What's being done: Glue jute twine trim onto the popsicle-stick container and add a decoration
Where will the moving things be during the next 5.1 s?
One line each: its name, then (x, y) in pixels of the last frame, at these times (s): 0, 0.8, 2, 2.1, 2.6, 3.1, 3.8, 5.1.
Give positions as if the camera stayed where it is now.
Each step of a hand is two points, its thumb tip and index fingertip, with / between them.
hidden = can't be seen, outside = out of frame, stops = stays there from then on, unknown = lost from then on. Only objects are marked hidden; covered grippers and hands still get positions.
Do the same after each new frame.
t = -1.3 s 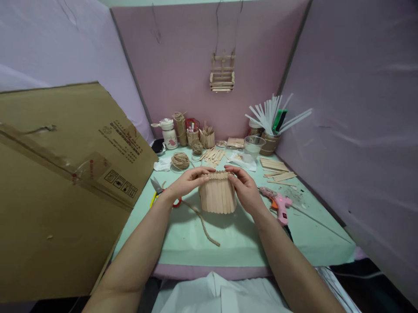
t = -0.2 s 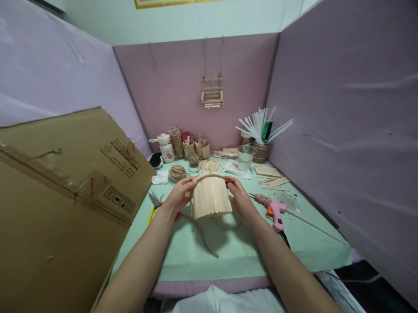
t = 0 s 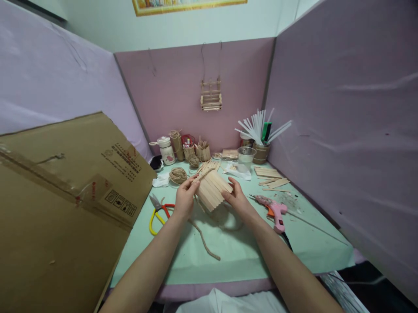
popsicle-stick container: (213, 190) (220, 198) (216, 196) (216, 195) (229, 208) (233, 214) (233, 213) (232, 217)
pink hot glue gun: (276, 210) (276, 210) (276, 210) (276, 210) (276, 210) (276, 210) (275, 210) (255, 218)
jute twine trim: (205, 173) (211, 191) (215, 188) (216, 188) (221, 184) (221, 194) stops
left hand: (200, 180)/(200, 178) (205, 189)/(208, 195) (205, 187)/(207, 192) (207, 188)/(208, 193) (217, 199)/(217, 204) (224, 210)/(211, 194) (223, 199)/(223, 195) (223, 201)/(224, 198)
right hand: (222, 189)/(227, 178) (230, 184)/(223, 186) (230, 190)/(227, 191) (232, 188)/(228, 189) (229, 179)/(230, 184) (226, 189)/(227, 196) (277, 205)/(289, 222) (258, 228)/(259, 234)

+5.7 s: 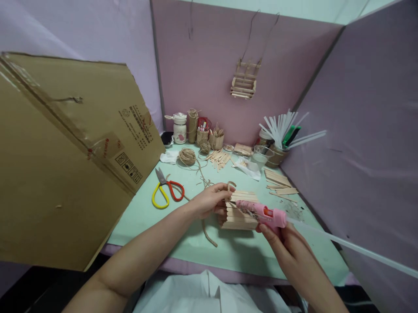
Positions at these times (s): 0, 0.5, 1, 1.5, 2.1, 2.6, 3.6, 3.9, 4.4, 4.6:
pink hot glue gun: (266, 216) (264, 215) (265, 215) (266, 218) (268, 223) (270, 226) (271, 237) (308, 220) (281, 210) (283, 214)
left hand: (235, 194)/(235, 191) (235, 194)/(235, 191) (234, 194)/(235, 191) (235, 194)/(235, 192) (234, 194)/(235, 191) (234, 194)/(234, 191) (234, 194)/(234, 191) (234, 193)/(234, 191) (234, 189)/(234, 190) (230, 182)/(234, 189)
right hand: (262, 225)/(259, 223) (260, 224)/(258, 224) (261, 225)/(260, 226) (262, 228)/(260, 230) (265, 235)/(263, 235) (265, 238)/(263, 237) (269, 256)/(268, 256) (298, 220)/(289, 223) (284, 216)/(283, 217) (288, 214)/(286, 211)

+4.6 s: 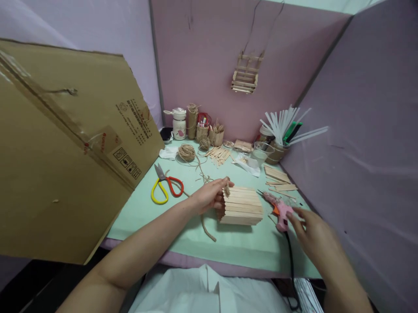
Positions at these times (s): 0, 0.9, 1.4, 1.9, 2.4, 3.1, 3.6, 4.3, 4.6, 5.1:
popsicle-stick container: (241, 205) (239, 206) (239, 204) (241, 203) (241, 205) (242, 205) (240, 205) (249, 202) stops
jute twine trim: (227, 185) (228, 195) (230, 202) (230, 205) (230, 206) (230, 207) (229, 206) (237, 186) (240, 186) (241, 189)
left hand: (229, 178)/(233, 185) (225, 174)/(233, 186) (233, 189)/(234, 187) (233, 191)/(234, 187) (233, 191)/(234, 187) (233, 191)/(233, 183) (230, 191)/(225, 197) (244, 194)/(245, 199) (249, 199)/(249, 199) (249, 210)/(251, 199)
right hand: (286, 209)/(285, 207) (247, 198)/(242, 201) (237, 210)/(239, 218) (236, 216)/(237, 224) (234, 222)/(235, 232) (230, 230)/(229, 227) (259, 208)/(263, 194) (247, 218)/(266, 203) (250, 217)/(267, 203) (254, 215)/(268, 201)

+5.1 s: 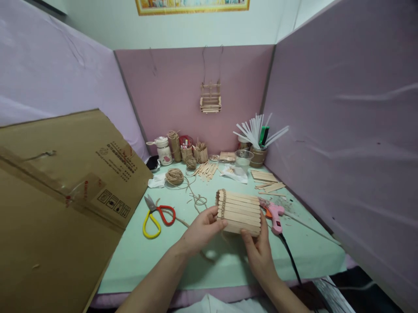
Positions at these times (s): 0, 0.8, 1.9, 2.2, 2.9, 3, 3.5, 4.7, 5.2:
popsicle-stick container: (239, 213) (225, 197) (221, 200) (222, 203) (223, 205) (223, 205) (220, 201) (218, 204) (221, 206)
jute twine trim: (223, 203) (227, 195) (220, 189) (221, 192) (222, 193) (222, 193) (217, 202) (216, 203) (218, 198)
left hand: (233, 224)/(236, 211) (218, 203)/(230, 193) (216, 199)/(212, 184) (216, 198)/(213, 186) (221, 201)/(214, 186) (221, 201)/(214, 186) (224, 207)/(211, 182) (209, 200)/(212, 192) (215, 197)/(214, 198)
right hand: (245, 226)/(257, 208) (247, 211)/(251, 197) (226, 192)/(234, 171) (232, 195)/(229, 187) (233, 192)/(227, 193) (233, 193)/(227, 193) (226, 198)/(223, 195) (223, 206)/(224, 205) (223, 206)/(221, 192)

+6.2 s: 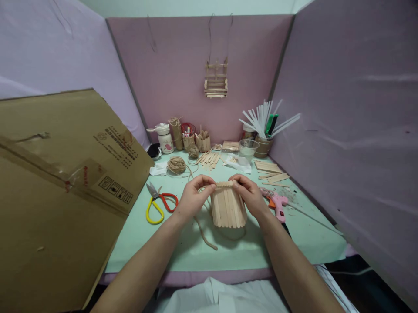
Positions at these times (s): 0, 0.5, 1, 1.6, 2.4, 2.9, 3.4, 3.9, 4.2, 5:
popsicle-stick container: (228, 205) (230, 205) (231, 205) (230, 205) (224, 191) (226, 196) (225, 193) (231, 191) (232, 192) (234, 194)
jute twine trim: (223, 185) (225, 185) (226, 185) (226, 189) (213, 197) (217, 202) (218, 201) (221, 199) stops
left hand: (215, 185)/(214, 185) (214, 187)/(212, 186) (216, 188)/(214, 187) (218, 177)/(221, 180) (219, 188)/(223, 188) (221, 189)/(224, 192) (220, 185)/(221, 188) (216, 183)/(220, 184) (215, 184)/(222, 181) (226, 193)/(227, 186)
right hand: (232, 183)/(231, 185) (237, 182)/(235, 184) (238, 181)/(236, 184) (237, 183)/(235, 185) (230, 208)/(231, 197) (228, 213)/(226, 209) (227, 215)/(222, 213) (231, 213)/(225, 210) (236, 215)/(227, 203) (256, 208)/(249, 199)

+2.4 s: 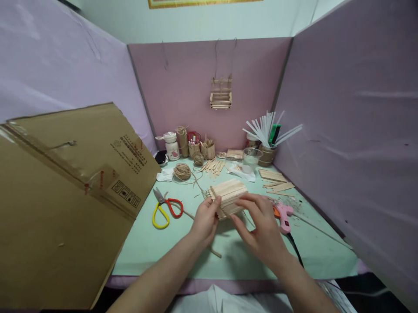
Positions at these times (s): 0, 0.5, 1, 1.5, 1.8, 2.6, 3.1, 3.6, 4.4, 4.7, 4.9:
popsicle-stick container: (228, 197) (230, 202) (229, 200) (235, 198) (236, 199) (238, 201) (235, 210) stops
pink hot glue gun: (283, 212) (283, 212) (283, 212) (283, 212) (283, 212) (283, 212) (283, 210) (287, 204) (264, 221) (258, 220) (257, 220)
jute twine trim: (217, 203) (221, 208) (222, 207) (226, 206) (226, 203) (227, 204) (226, 210) (227, 214) (216, 186) stops
left hand: (223, 194)/(228, 194) (225, 195)/(228, 199) (224, 191)/(225, 195) (220, 190)/(224, 190) (220, 190)/(226, 188) (230, 200)/(231, 193) (231, 213)/(232, 201) (228, 217)/(223, 190) (223, 189)/(227, 187) stops
right hand: (234, 214)/(234, 203) (232, 219)/(230, 216) (231, 221)/(226, 219) (234, 220)/(229, 216) (240, 222)/(231, 209) (259, 215)/(253, 206) (277, 216)/(286, 229) (283, 208)/(285, 211) (259, 232)/(254, 231) (253, 231)/(248, 229) (253, 232)/(247, 227)

